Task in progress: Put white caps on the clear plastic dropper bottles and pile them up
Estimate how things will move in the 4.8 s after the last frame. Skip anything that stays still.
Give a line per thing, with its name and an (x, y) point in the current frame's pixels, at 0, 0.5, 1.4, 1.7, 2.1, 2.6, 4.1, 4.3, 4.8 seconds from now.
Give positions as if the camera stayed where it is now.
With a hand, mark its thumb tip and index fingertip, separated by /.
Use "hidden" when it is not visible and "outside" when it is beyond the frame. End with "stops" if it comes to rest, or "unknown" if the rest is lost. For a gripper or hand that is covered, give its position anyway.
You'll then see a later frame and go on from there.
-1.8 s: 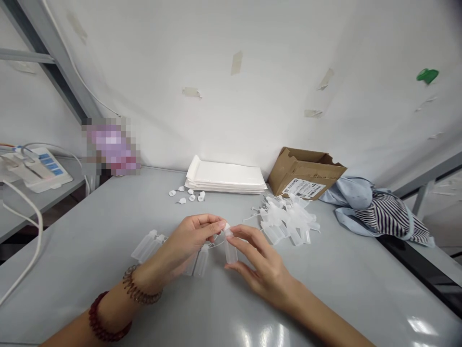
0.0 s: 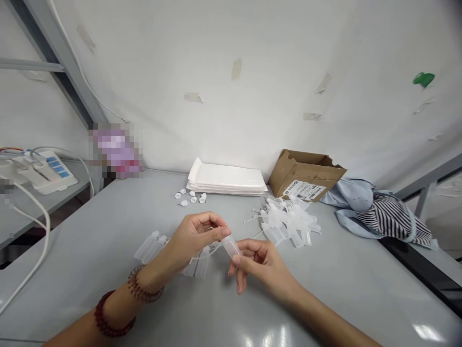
clear plastic dropper bottle: (232, 248) (232, 246) (237, 241) (241, 245) (239, 242) (240, 243) (271, 227) (274, 227) (264, 235)
white needle-tip cap: (224, 235) (225, 231) (225, 232) (228, 235) (226, 234) (228, 236) hidden hidden (258, 236)
white needle-tip cap: (184, 202) (184, 202) (184, 202) (184, 202) (184, 202) (184, 202) (185, 202) (186, 204) (186, 212)
left hand: (232, 229)/(226, 232) (220, 219)/(222, 217) (226, 227)/(222, 245) (227, 231)/(224, 247) (227, 233)/(223, 244) (229, 227)/(220, 254) (190, 205)/(194, 200) (185, 206)/(192, 203) (184, 212)/(189, 215)
right hand: (232, 256)/(225, 258) (232, 258)/(228, 260) (244, 251)/(240, 240) (243, 247)/(242, 266) (245, 237)/(241, 262) (246, 250)/(244, 238) (265, 221)/(274, 233) (270, 220)/(279, 235) (227, 258)/(229, 245)

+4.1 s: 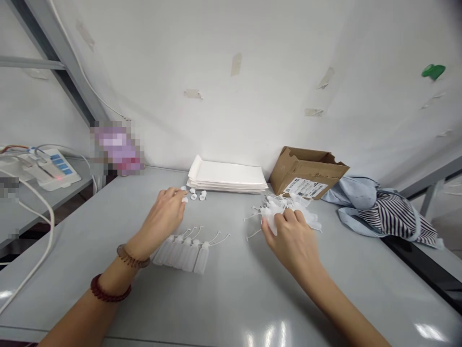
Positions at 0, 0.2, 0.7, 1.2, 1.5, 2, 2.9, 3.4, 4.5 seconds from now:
clear plastic dropper bottle: (270, 225) (273, 225) (263, 232) (249, 243) stops
clear plastic dropper bottle: (201, 259) (201, 259) (201, 259) (208, 259) (212, 252) (230, 256) (237, 239) (241, 236) (240, 235)
white needle-tip cap: (184, 200) (185, 201) (186, 209) (197, 214) (208, 218) (224, 237) (226, 231) (228, 229) (229, 228)
left hand: (190, 202)/(194, 197) (185, 203)/(192, 200) (184, 209)/(189, 212) (200, 213)/(200, 216) (213, 219)/(212, 222) (228, 235)/(231, 246) (227, 231)/(231, 234) (230, 237)/(237, 224) (230, 237)/(233, 211)
right hand: (264, 218)/(273, 230) (270, 218)/(278, 232) (225, 255)/(227, 241) (193, 277)/(201, 243) (211, 271)/(211, 238) (230, 279)/(226, 241) (247, 255)/(236, 236) (245, 231)/(253, 256) (246, 228)/(245, 252)

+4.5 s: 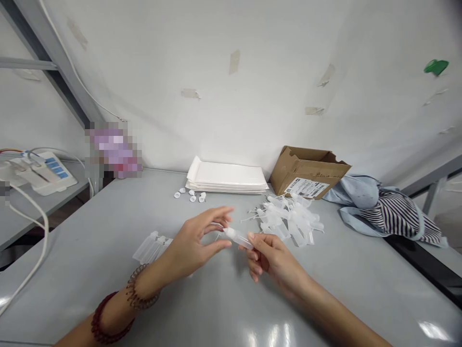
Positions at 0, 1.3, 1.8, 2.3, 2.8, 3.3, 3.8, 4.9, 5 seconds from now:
clear plastic dropper bottle: (242, 240) (245, 240) (247, 243) (245, 244) (243, 244) (248, 244) (258, 236) (253, 244) (253, 244)
white needle-tip cap: (230, 232) (232, 240) (233, 242) (233, 244) (230, 241) (241, 237) (255, 229) stops
left hand: (231, 240)/(233, 214) (235, 242)/(233, 253) (235, 239)/(230, 264) (232, 245)/(224, 262) (230, 244)/(230, 249) (201, 209)/(205, 205) (191, 208)/(199, 202) (195, 210)/(198, 215) (194, 211)/(197, 217)
right hand: (248, 231)/(247, 255) (253, 237)/(250, 252) (254, 246)/(246, 241) (250, 237)/(254, 258) (241, 247)/(235, 234) (249, 240)/(246, 241) (268, 239)/(259, 241) (179, 281)/(194, 249) (184, 279)/(192, 250)

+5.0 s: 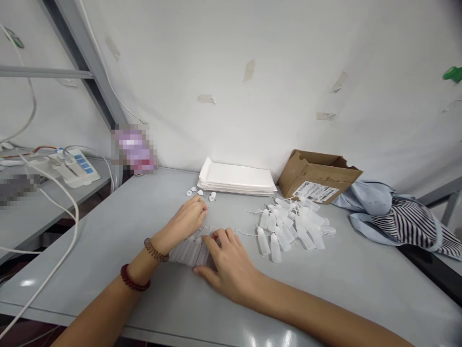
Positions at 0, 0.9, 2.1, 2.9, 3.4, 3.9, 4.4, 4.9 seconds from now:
clear plastic dropper bottle: (204, 255) (239, 254) (243, 239) (250, 234) (246, 240) (250, 235) (249, 239) (253, 236)
white needle-tip cap: (205, 205) (237, 227) (235, 223) (241, 221) (236, 229) (240, 229) (238, 235) (244, 237)
left hand: (205, 209)/(208, 215) (240, 223)/(241, 226) (237, 221)/(235, 220) (233, 214)/(236, 213) (239, 224)/(231, 242) (240, 228)/(242, 232) (242, 230)/(229, 251) (244, 240)/(241, 253)
right hand: (196, 271)/(203, 246) (239, 265)/(236, 239) (252, 250)/(243, 235) (253, 243)/(248, 244) (254, 252)/(250, 240) (258, 234)/(259, 253) (259, 247)/(251, 235) (261, 229)/(259, 240)

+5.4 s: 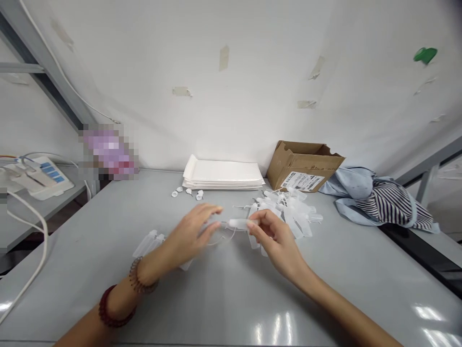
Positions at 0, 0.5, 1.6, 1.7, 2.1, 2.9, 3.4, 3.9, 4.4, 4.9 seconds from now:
clear plastic dropper bottle: (242, 225) (260, 231) (258, 237) (258, 237) (258, 237) (258, 237) (258, 237) (258, 237) (258, 237) hidden
clear plastic dropper bottle: (186, 265) (186, 265) (184, 258) (182, 259) (182, 261) (178, 260) (182, 260) (185, 260) (194, 255) (219, 240)
white needle-tip cap: (231, 224) hidden (256, 226) (256, 226) (256, 226) (256, 226) (256, 226) (256, 226) (256, 226) hidden
white needle-tip cap: (199, 197) (199, 197) hidden hidden (196, 202) hidden hidden (186, 210) (185, 211) (217, 216)
left hand: (217, 222)/(223, 213) (192, 211)/(201, 200) (196, 205)/(205, 203) (196, 204)/(204, 202) (194, 206)/(200, 198) (195, 206)/(198, 210) (195, 207)/(198, 208) (189, 209)/(193, 202) (186, 211)/(188, 212) (222, 216)/(219, 222)
right hand: (250, 222)/(251, 226) (261, 223)/(260, 228) (179, 275)/(194, 250) (188, 266)/(195, 251) (175, 285)/(189, 250) (180, 270)/(190, 256) (202, 260)/(186, 260) (181, 287)/(186, 243) (204, 263)/(193, 245) (236, 248)/(220, 238)

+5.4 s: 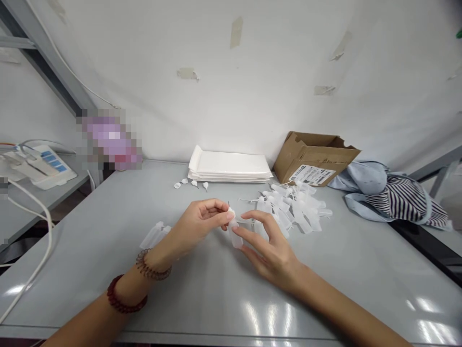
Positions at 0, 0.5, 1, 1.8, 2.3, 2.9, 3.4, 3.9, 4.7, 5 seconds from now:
clear plastic dropper bottle: (236, 235) (236, 236) (235, 227) (240, 246) (238, 239) (242, 234) (242, 231) stops
white needle-tip cap: (231, 214) (228, 213) (230, 212) (235, 225) (233, 222) (233, 223) stops
left hand: (234, 213)/(231, 219) (232, 215)/(227, 216) (233, 213)/(233, 218) (235, 225)/(241, 230) (232, 220)/(239, 207) (235, 224)/(238, 227) (236, 220)/(225, 238) (239, 227)/(240, 231) (238, 223)/(235, 236) (235, 224)/(235, 229)
right hand: (247, 238)/(232, 230) (247, 239)/(231, 234) (252, 239)/(228, 238) (243, 249)/(252, 240) (239, 244)/(256, 241) (242, 234)/(258, 241) (252, 238)/(243, 243) (247, 227)/(257, 232) (249, 236)/(250, 242) (251, 235)/(252, 243)

